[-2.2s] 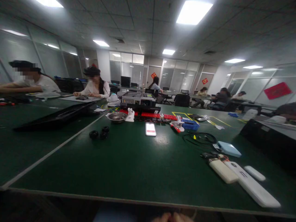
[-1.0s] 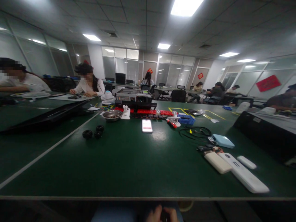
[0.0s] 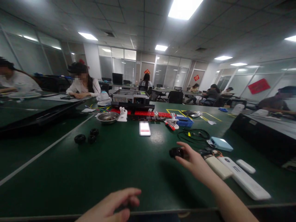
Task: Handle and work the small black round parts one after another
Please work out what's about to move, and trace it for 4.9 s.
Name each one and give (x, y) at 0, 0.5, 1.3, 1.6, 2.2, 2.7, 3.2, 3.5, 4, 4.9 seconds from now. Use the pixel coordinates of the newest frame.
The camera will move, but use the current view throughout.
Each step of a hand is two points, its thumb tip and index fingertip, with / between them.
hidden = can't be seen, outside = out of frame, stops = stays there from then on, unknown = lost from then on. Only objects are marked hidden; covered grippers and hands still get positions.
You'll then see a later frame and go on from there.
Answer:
small black round plastic fitting: (176, 153) (166, 137) stops
small black round plastic fitting: (94, 133) (94, 133) (94, 133) (105, 128) (141, 142) (143, 133) (141, 137) stops
right hand: (178, 158)/(177, 146) (164, 139)/(166, 133) (97, 130)/(85, 123) (102, 129)/(103, 127) (141, 136)/(138, 144) (145, 127)/(142, 133) (143, 131)/(139, 137) (137, 138)/(138, 138) (142, 132)/(139, 138) (142, 132)/(141, 137)

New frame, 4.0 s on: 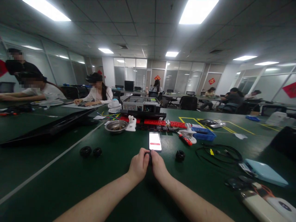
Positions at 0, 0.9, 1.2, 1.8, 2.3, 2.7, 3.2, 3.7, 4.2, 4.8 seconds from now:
left hand: (149, 153)/(150, 155) (151, 157)/(150, 153) (145, 150)/(147, 165) (149, 154)/(149, 155) (148, 153)/(149, 157) (151, 156)/(151, 154) (150, 154)/(151, 156) (150, 158)/(149, 147) (147, 151)/(151, 154) (151, 161)/(150, 151)
right hand: (152, 150)/(149, 158) (152, 151)/(150, 157) (148, 168)/(144, 157) (149, 157)/(151, 154) (152, 160)/(152, 147) (151, 158)/(150, 153) (151, 163)/(149, 152) (157, 148)/(151, 157) (152, 159)/(150, 147) (154, 153)/(152, 158)

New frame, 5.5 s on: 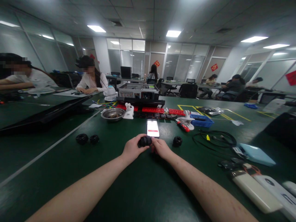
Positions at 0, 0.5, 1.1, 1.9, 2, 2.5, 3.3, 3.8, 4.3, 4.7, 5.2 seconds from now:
left hand: (148, 146)/(147, 136) (147, 142)/(147, 140) (149, 148)/(148, 137) (148, 145)/(146, 135) (149, 147)/(147, 136) (145, 138)/(144, 138) (145, 139)/(145, 139) (150, 146)/(149, 138) (148, 143)/(147, 138) (149, 146)/(148, 138) (146, 139)/(145, 138)
right hand: (153, 137)/(150, 146) (147, 149)/(148, 135) (151, 141)/(150, 142) (153, 136)/(151, 143) (151, 138)/(151, 144) (149, 145)/(148, 134) (148, 147)/(148, 134) (149, 142)/(150, 140) (148, 147)/(148, 136) (151, 140)/(150, 143) (149, 146)/(148, 136)

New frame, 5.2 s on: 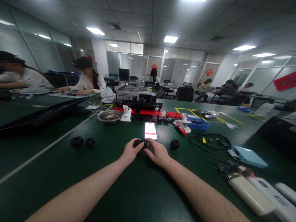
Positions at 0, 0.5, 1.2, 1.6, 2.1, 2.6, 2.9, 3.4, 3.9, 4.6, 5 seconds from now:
left hand: (143, 143)/(142, 142) (147, 147)/(145, 140) (147, 150)/(146, 140) (145, 144)/(145, 142) (145, 149)/(145, 139) (146, 146)/(146, 140) (145, 145)/(144, 140) (146, 149)/(145, 139) (144, 146)/(143, 138) (142, 141)/(142, 141) (143, 147)/(143, 137)
right hand: (146, 149)/(146, 139) (148, 144)/(148, 145) (150, 141)/(148, 145) (147, 149)/(146, 141) (153, 141)/(150, 137) (148, 147)/(147, 142) (147, 149)/(148, 138) (149, 144)/(147, 143) (150, 143)/(149, 139) (146, 150)/(145, 138) (151, 139)/(148, 146)

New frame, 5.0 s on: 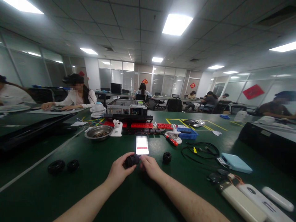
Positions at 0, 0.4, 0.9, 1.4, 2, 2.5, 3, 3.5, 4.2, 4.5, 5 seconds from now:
small black round plastic fitting: (132, 160) (133, 160) (129, 157) (132, 159) (131, 158) (132, 161) (135, 165) (139, 175) (143, 175) (141, 175) (142, 173)
left hand: (134, 165)/(134, 154) (133, 158)/(134, 157) (132, 158)/(130, 152) (133, 159)/(134, 155) (134, 160)/(132, 153) (132, 156)/(133, 160) (138, 171)/(139, 158) (143, 173)/(144, 171) (144, 175)/(146, 170) (145, 177)/(145, 170) (144, 175)/(144, 164)
right hand: (142, 155)/(139, 163) (138, 163)/(135, 154) (140, 157)/(139, 152) (138, 162)/(135, 155) (140, 155)/(137, 161) (137, 168)/(134, 154) (144, 156)/(141, 164) (145, 185)/(146, 168) (147, 182)/(148, 170) (147, 186)/(146, 166) (147, 181)/(145, 169)

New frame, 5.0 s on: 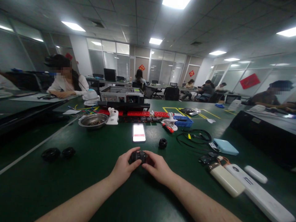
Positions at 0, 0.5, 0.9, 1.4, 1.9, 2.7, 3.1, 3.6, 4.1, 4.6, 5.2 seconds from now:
left hand: (141, 159)/(141, 149) (139, 159)/(139, 150) (141, 162)/(142, 153) (140, 165)/(142, 153) (140, 155)/(142, 158) (139, 155)/(141, 156) (142, 165)/(142, 156) (140, 163)/(141, 150) (141, 161)/(141, 153) (141, 159)/(142, 156) (140, 166)/(142, 153)
right hand: (144, 165)/(142, 154) (146, 157)/(144, 154) (146, 159)/(143, 157) (148, 153)/(144, 156) (144, 169)/(143, 156) (144, 165)/(143, 154) (146, 159)/(146, 148) (144, 160)/(142, 163) (144, 162)/(142, 155) (144, 164)/(143, 155) (147, 154)/(145, 162)

